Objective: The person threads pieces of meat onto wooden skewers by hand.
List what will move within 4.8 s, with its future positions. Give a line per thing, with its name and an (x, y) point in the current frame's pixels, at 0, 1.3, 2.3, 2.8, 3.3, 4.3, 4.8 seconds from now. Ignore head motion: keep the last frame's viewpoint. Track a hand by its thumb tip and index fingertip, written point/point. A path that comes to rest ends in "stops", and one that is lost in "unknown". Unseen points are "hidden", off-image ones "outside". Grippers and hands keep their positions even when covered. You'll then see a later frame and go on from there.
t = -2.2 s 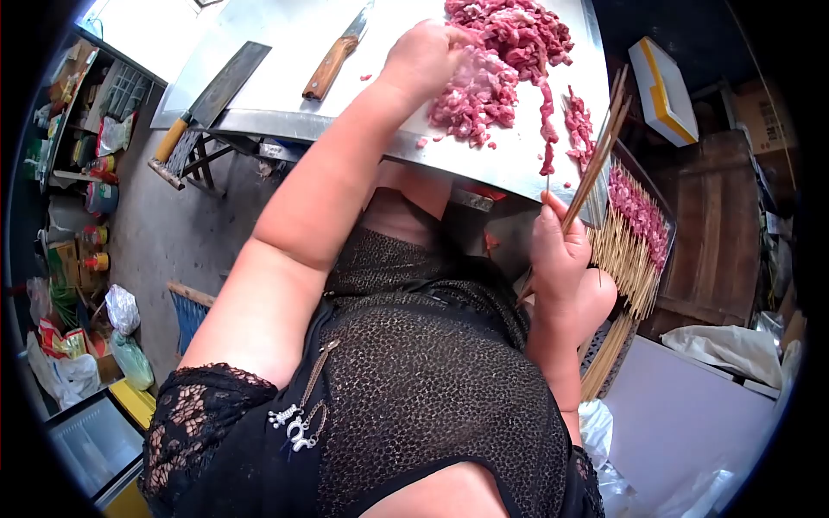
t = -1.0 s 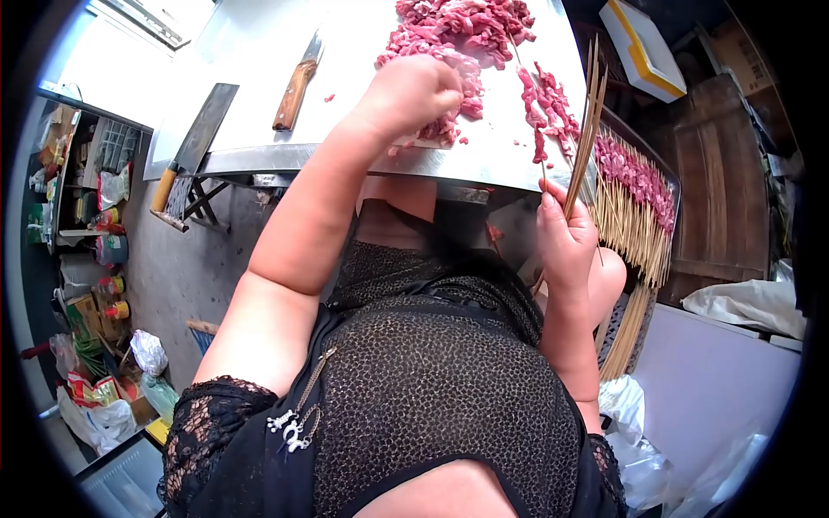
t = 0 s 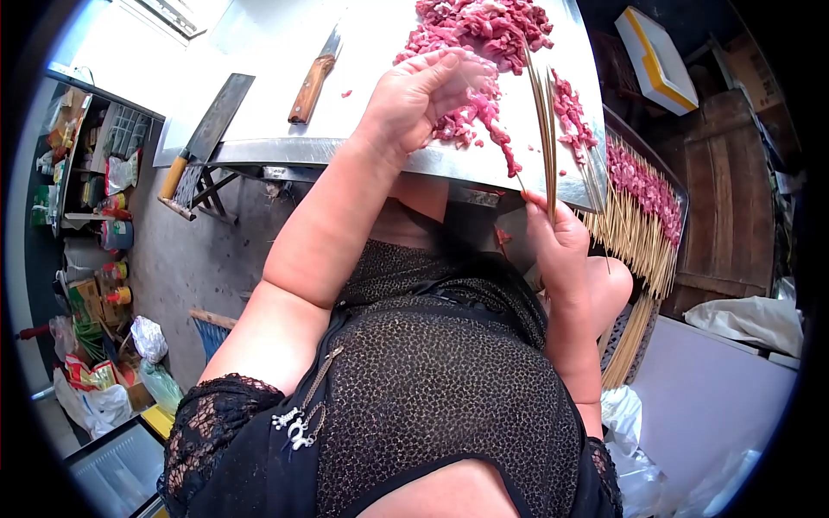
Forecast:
bundle of wooden skewers: (549, 162) (543, 167) (534, 156) (534, 166) (532, 171) (535, 175) (540, 178)
wooden skewer for meat: (499, 135) (505, 151) hidden hidden hidden hidden hidden
wooden skewer for meat: hidden hidden (506, 139) (479, 135) (476, 137) (483, 144) (491, 144)
left hand: (451, 56)/(467, 58) (508, 77)/(524, 90) (407, 53)/(425, 54) (418, 63)/(432, 62) (429, 65)/(438, 59) (439, 76)/(460, 77) (462, 90)/(478, 91)
right hand: (534, 206)/(527, 196) (518, 198)/(506, 188) (524, 196)/(510, 204) (515, 202)/(510, 185) (515, 205)/(511, 187) (513, 208)/(507, 193) (518, 218)/(513, 202)

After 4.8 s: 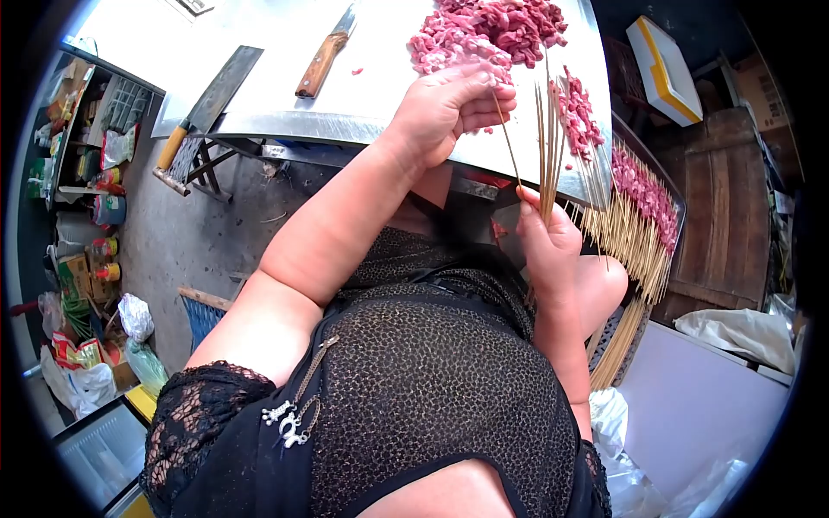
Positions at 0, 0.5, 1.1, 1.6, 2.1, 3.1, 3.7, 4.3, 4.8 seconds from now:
bundle of wooden skewers: (549, 168) (549, 170) (642, 434) outside (668, 256) (584, 159) (591, 174) (566, 166) (567, 169)
wooden skewer for meat: (504, 129) (503, 129) hidden hidden (668, 172) (552, 128) (561, 113) (527, 127) (529, 126)
left hand: (479, 74)/(495, 76) (483, 73)/(500, 77) (444, 94)/(458, 76) (420, 114)/(456, 75) (489, 42)/(538, 58) (556, 98)/(566, 110) (506, 84)/(509, 81) (498, 34)/(511, 41) (506, 40)/(517, 48)
right hand: (525, 206)/(520, 190) (519, 201)/(513, 187) (704, 446)/(702, 458) outside (628, 278)/(622, 261) (555, 177)/(550, 157) (562, 187)/(560, 167) (543, 193)/(539, 176) (545, 194)/(541, 177)

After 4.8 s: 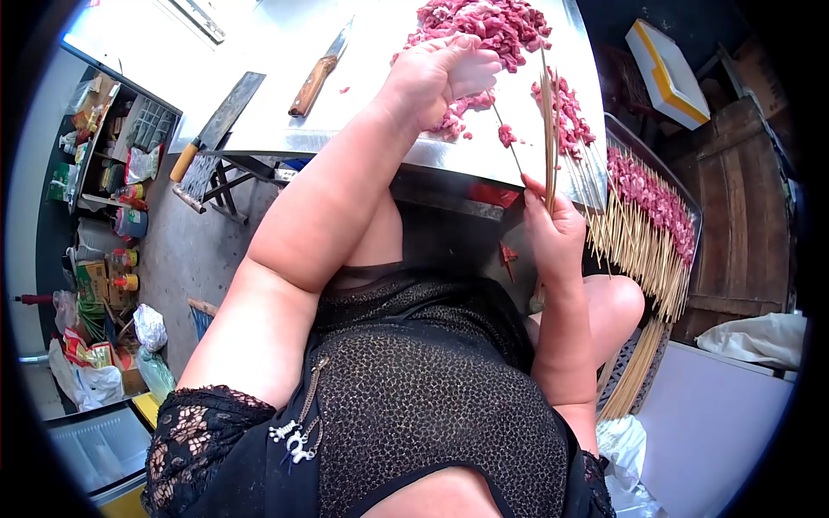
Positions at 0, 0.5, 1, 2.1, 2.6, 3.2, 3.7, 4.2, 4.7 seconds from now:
bundle of wooden skewers: (551, 166) (555, 165) (580, 162) (548, 163) (550, 163) (554, 165) (560, 162) (548, 160) (549, 161)
wooden skewer for meat: (501, 123) (503, 123) (537, 108) (493, 119) (500, 120) (499, 120) (508, 112) (494, 120) (494, 119)
left hand: (465, 39)/(481, 46) (482, 53)/(501, 55) (427, 59)/(422, 54) (430, 32)/(453, 38) (441, 27)/(473, 39) (449, 35)/(471, 43) (459, 40)/(491, 65) (451, 40)/(467, 40) (462, 47)/(484, 52)
right hand: (528, 195)/(523, 178) (525, 194)/(521, 176) (548, 182)/(545, 164) (523, 193)/(518, 176) (525, 191)/(521, 176) (526, 191)/(523, 174) (529, 189)/(527, 171) (525, 194)/(522, 178) (521, 192)/(519, 175)

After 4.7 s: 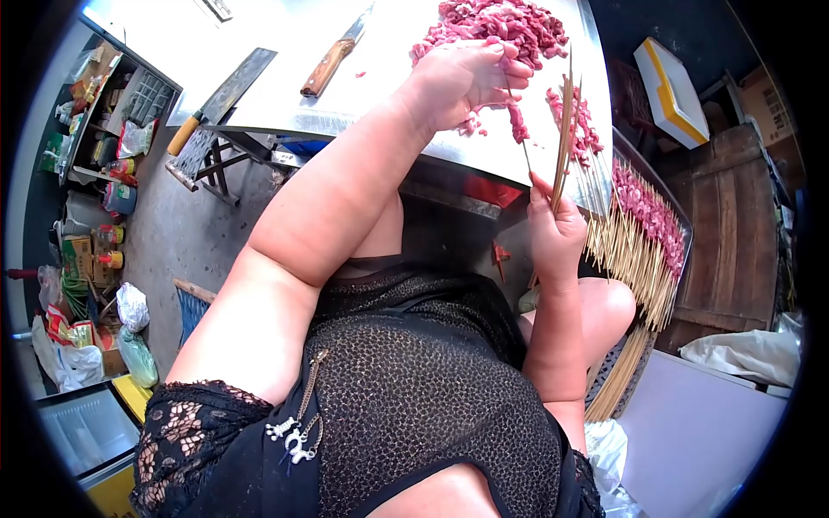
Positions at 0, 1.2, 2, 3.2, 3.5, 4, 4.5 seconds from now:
bundle of wooden skewers: (562, 166) (595, 169) (553, 168) (555, 166) (563, 170) (565, 169) (550, 184)
wooden skewer for meat: (516, 119) (565, 103) (506, 116) (511, 120) (516, 120) (516, 107) (511, 124)
left hand: (494, 46)/(513, 53) (487, 41)/(490, 35) (472, 44)/(493, 51) (477, 35)/(502, 40) (488, 43)/(512, 51) (502, 55)/(522, 63) (507, 60)/(538, 87)
right hand: (533, 193)/(532, 176) (557, 185)/(555, 165) (527, 194)/(523, 176) (529, 195)/(525, 178) (536, 196)/(534, 180) (539, 196)/(538, 178) (517, 208)/(515, 190)

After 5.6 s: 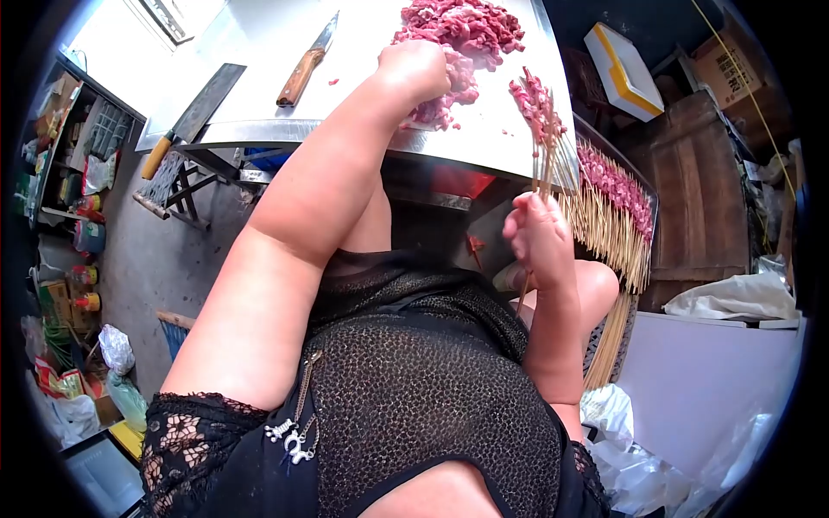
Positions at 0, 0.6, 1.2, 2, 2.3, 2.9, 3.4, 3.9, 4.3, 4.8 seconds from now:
bundle of wooden skewers: (544, 181) (534, 152) (527, 150) (535, 138) (535, 137) (537, 143) (532, 150) (555, 151) (550, 152) (544, 153)
wooden skewer for meat: hidden (512, 101) (487, 110) (489, 107) (492, 107) (496, 105) (500, 109) (521, 103) (518, 119) (506, 118)
left hand: (442, 79)/(428, 75) (455, 45)/(465, 46) (460, 42)/(470, 43) (467, 49)/(480, 54) (474, 50)/(491, 58) (484, 53)/(507, 63) (498, 72)/(510, 80) (449, 58)/(442, 50) (450, 75)/(445, 71) (441, 86)/(438, 81)
right hand: (538, 195)/(519, 202) (514, 159)/(504, 148) (503, 154)/(496, 148) (506, 155)/(504, 146) (505, 152)/(502, 144) (503, 150)/(499, 143) (509, 161)/(502, 145) (527, 170)/(521, 154) (523, 176)/(519, 159) (513, 179)/(508, 162)

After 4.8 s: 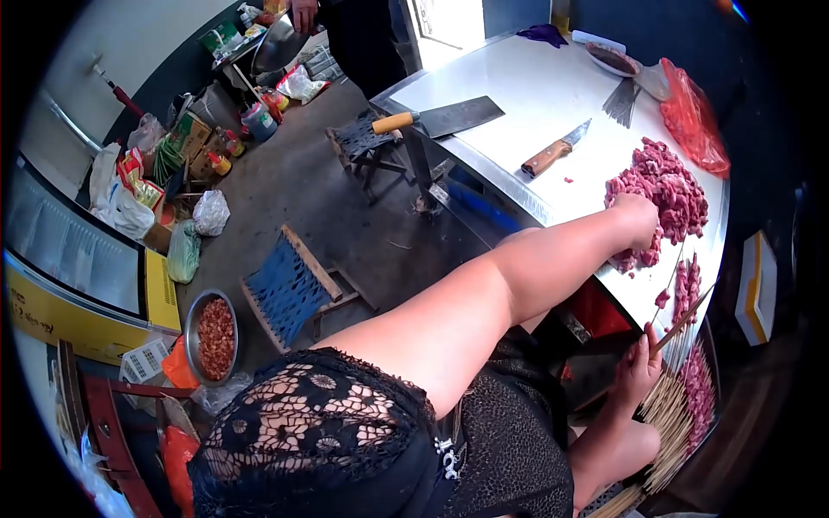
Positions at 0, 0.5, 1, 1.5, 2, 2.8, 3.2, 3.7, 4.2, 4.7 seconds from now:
bundle of wooden skewers: (674, 332) (669, 334) (670, 334) (659, 332) (657, 330) (661, 327) (658, 326) (667, 316) (672, 335) (676, 342)
left hand: (639, 238)/(638, 231) (656, 202)/(662, 197) (639, 216)/(623, 203) (665, 211)/(666, 218) (668, 206)/(673, 218) (676, 217)/(681, 228) (671, 217)/(678, 233) (675, 217)/(676, 236) (658, 213)/(659, 199) (664, 226)/(675, 221)

